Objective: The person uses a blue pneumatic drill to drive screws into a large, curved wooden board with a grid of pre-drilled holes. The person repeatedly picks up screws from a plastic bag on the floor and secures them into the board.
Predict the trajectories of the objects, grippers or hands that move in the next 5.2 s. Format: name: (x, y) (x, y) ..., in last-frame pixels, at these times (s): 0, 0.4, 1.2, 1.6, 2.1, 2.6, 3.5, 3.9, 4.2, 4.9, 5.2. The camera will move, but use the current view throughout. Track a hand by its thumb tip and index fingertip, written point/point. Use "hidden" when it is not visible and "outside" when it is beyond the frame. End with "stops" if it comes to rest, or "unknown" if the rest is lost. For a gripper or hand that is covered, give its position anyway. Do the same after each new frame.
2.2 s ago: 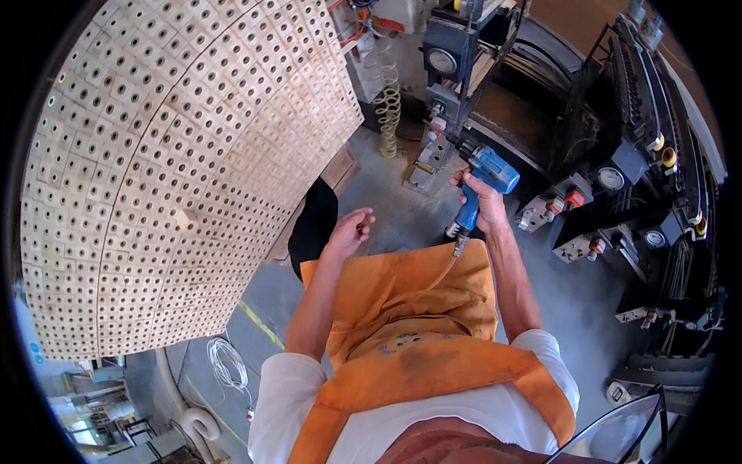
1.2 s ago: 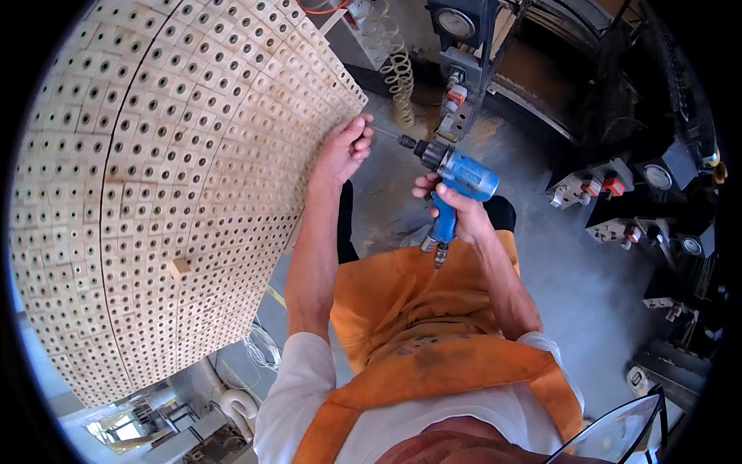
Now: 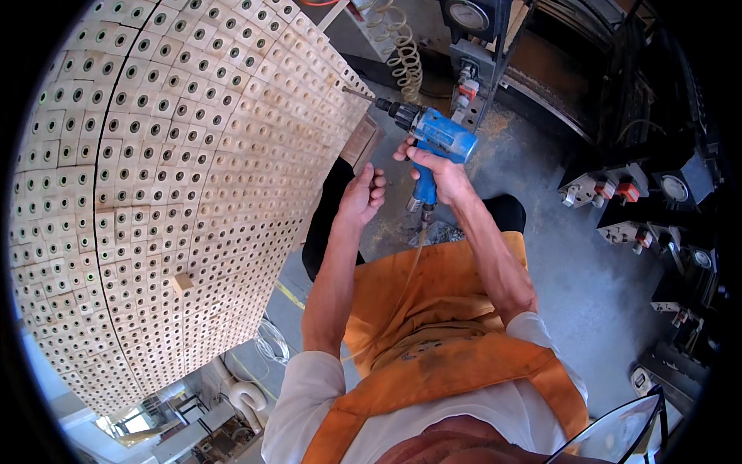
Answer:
blue pneumatic drill: (435, 139) (436, 138) (438, 148) (437, 145) (461, 161) (469, 177) (437, 147) (448, 155) (519, 223) (503, 246) (503, 243)
left hand: (369, 165)/(382, 171) (366, 150)/(376, 147) (354, 100)/(364, 94) (359, 120)/(370, 121) (353, 124)/(365, 122) (376, 123)/(381, 132) (363, 120)/(371, 115) (379, 183)/(387, 181) (411, 218)/(414, 220) (425, 265)/(423, 258) (429, 272)/(429, 265)
right hand: (411, 150)/(409, 142) (414, 148)/(409, 139) (418, 157)/(415, 150) (413, 154)/(412, 147) (439, 172)/(434, 162) (450, 187)/(445, 177) (415, 157)/(412, 150) (431, 161)/(426, 154) (509, 220)/(504, 213) (493, 247)/(491, 243) (489, 245)/(488, 242)

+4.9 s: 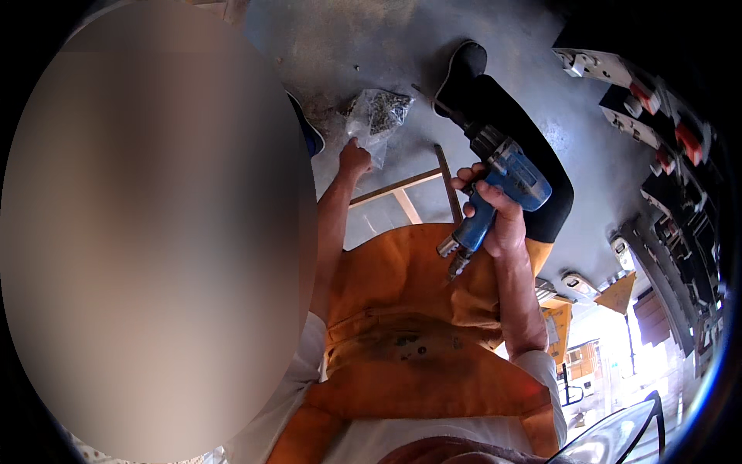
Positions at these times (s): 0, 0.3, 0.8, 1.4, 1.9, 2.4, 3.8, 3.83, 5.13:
blue pneumatic drill: (502, 180) (499, 169) (492, 168) (486, 162) (478, 163) (484, 155) (490, 351) (492, 358) (352, 59)
clear plastic bag of screws: (378, 117) (379, 115) (381, 111) (376, 118) (365, 131) stops
handful of brass screws: hidden hidden hidden hidden hidden (345, 183) (238, 284) (229, 283) (143, 90)
left hand: (365, 152)/(360, 140) (373, 157)/(371, 143) (392, 146)/(394, 134) (381, 138)/(381, 129) (361, 149)/(363, 155) (355, 156)/(366, 186) (208, 277)/(217, 255) (194, 276)/(202, 254) (100, 57)/(119, 20)
right hand: (485, 184)/(478, 168) (476, 175)/(469, 159) (466, 178)/(465, 160) (463, 177)/(464, 163) (454, 175)/(454, 161) (462, 164)/(459, 147) (429, 364)/(421, 343) (431, 371)/(421, 351) (279, 114)/(266, 80)

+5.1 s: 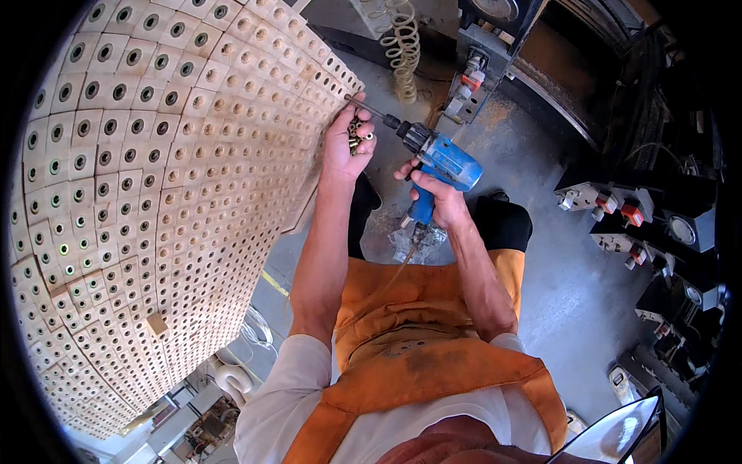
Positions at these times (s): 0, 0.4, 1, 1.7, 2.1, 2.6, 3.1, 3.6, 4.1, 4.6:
blue pneumatic drill: (441, 165) (439, 161) (463, 183) (439, 164) (437, 164) (440, 159) (462, 187) (448, 187) (432, 174) (430, 171)
handful of brass screws: (357, 136) (356, 171) (355, 153) (361, 138) (359, 167) (355, 164) (357, 158) (363, 148) (354, 148) (362, 195)
left hand: (351, 106)/(362, 98) (357, 147)/(366, 142) (350, 121)/(364, 125) (350, 109)/(362, 102) (359, 141)/(370, 138) (353, 137)/(365, 132) (356, 130)/(369, 132) (356, 119)/(370, 114) (344, 119)/(357, 115) (358, 168)/(369, 170)
right hand: (415, 173)/(412, 162) (414, 169)/(412, 159) (439, 195)/(435, 181) (416, 171)/(412, 162) (415, 171)/(411, 161) (418, 168)/(415, 158) (438, 200)/(433, 188) (426, 194)/(421, 182) (410, 182)/(407, 172) (408, 180)/(404, 169)

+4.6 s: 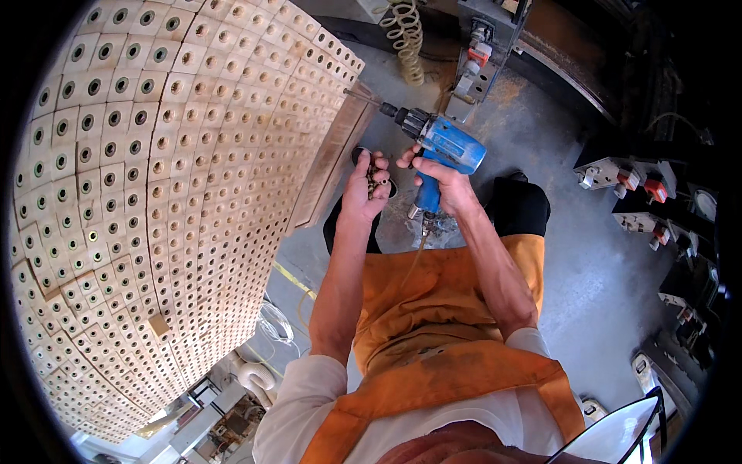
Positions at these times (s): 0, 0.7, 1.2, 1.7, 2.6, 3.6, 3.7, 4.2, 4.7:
blue pneumatic drill: (442, 148) (488, 188) (499, 212) (478, 220) (452, 177) (438, 162) (438, 162) (451, 176) (457, 190)
handful of brass screws: (372, 180) (375, 187) (352, 223) (357, 192) (357, 132) (353, 158) (350, 152) (346, 153) (354, 154)
left hand: (366, 151)/(378, 154) (365, 159)/(377, 158) (339, 205)/(348, 203) (351, 170)/(365, 167) (349, 106)/(363, 106) (351, 132)/(364, 129) (347, 131)/(359, 128) (332, 122)/(348, 123) (342, 121)/(359, 122)
right hand: (419, 159)/(415, 148) (465, 194)/(463, 180) (477, 217)/(473, 203) (451, 231)/(447, 212) (425, 190)/(421, 171) (412, 174)/(409, 158) (412, 174)/(409, 157) (421, 189)/(418, 173) (429, 197)/(425, 185)

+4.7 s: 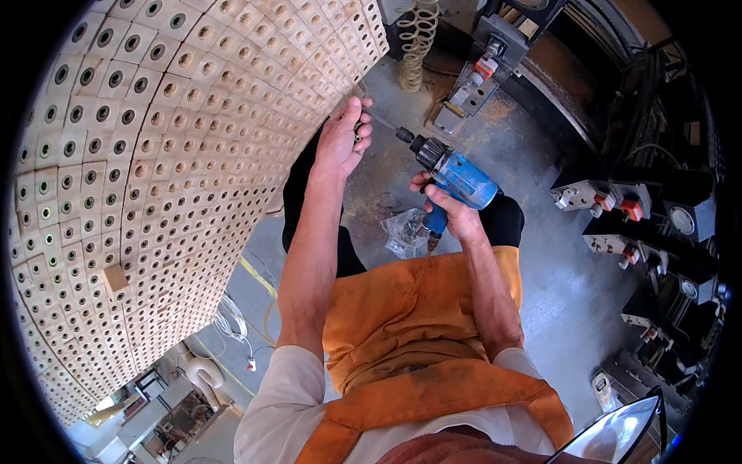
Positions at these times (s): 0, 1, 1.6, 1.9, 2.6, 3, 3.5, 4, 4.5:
blue pneumatic drill: (457, 182) (440, 161) (450, 186) (440, 190) (426, 172) (426, 171) (447, 192) (422, 181) (416, 177)
handful of brass screws: (357, 135) (341, 142) (346, 143) (355, 141) (340, 153) (347, 176) (329, 160) (339, 143) (340, 183)
left hand: (353, 99)/(369, 104) (341, 117)/(353, 114) (346, 111)/(360, 116) (351, 110)/(363, 115) (337, 127)/(348, 129) (350, 154)/(363, 151) (331, 126)/(345, 127) (333, 116)/(346, 113) (334, 155)/(348, 155)
right hand: (430, 185)/(425, 174) (417, 164)/(412, 154) (426, 192)/(421, 182) (415, 194)/(412, 184) (402, 177)/(399, 167) (401, 174)/(399, 165) (425, 204)/(419, 192) (400, 187)/(397, 177) (391, 183)/(389, 173)

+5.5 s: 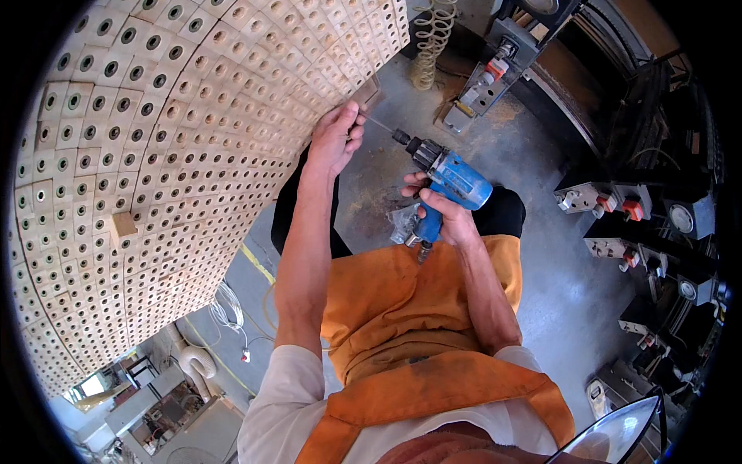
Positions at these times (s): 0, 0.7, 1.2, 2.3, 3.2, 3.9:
blue pneumatic drill: (451, 183) (428, 163) (441, 167) (448, 170) (434, 151) (444, 161)
handful of brass screws: (349, 136) (356, 135) (348, 141) (357, 114) (355, 135) (354, 120)
left hand: (354, 104)/(364, 110) (355, 106)/(367, 105) (348, 114)/(359, 110) (358, 88)/(370, 87) (358, 106)/(368, 106) (345, 89)/(357, 91)
right hand: (427, 190)/(422, 177) (401, 168)/(399, 159) (414, 175)/(411, 164) (421, 177)/(418, 165) (408, 159)/(406, 150) (420, 167)/(414, 158)

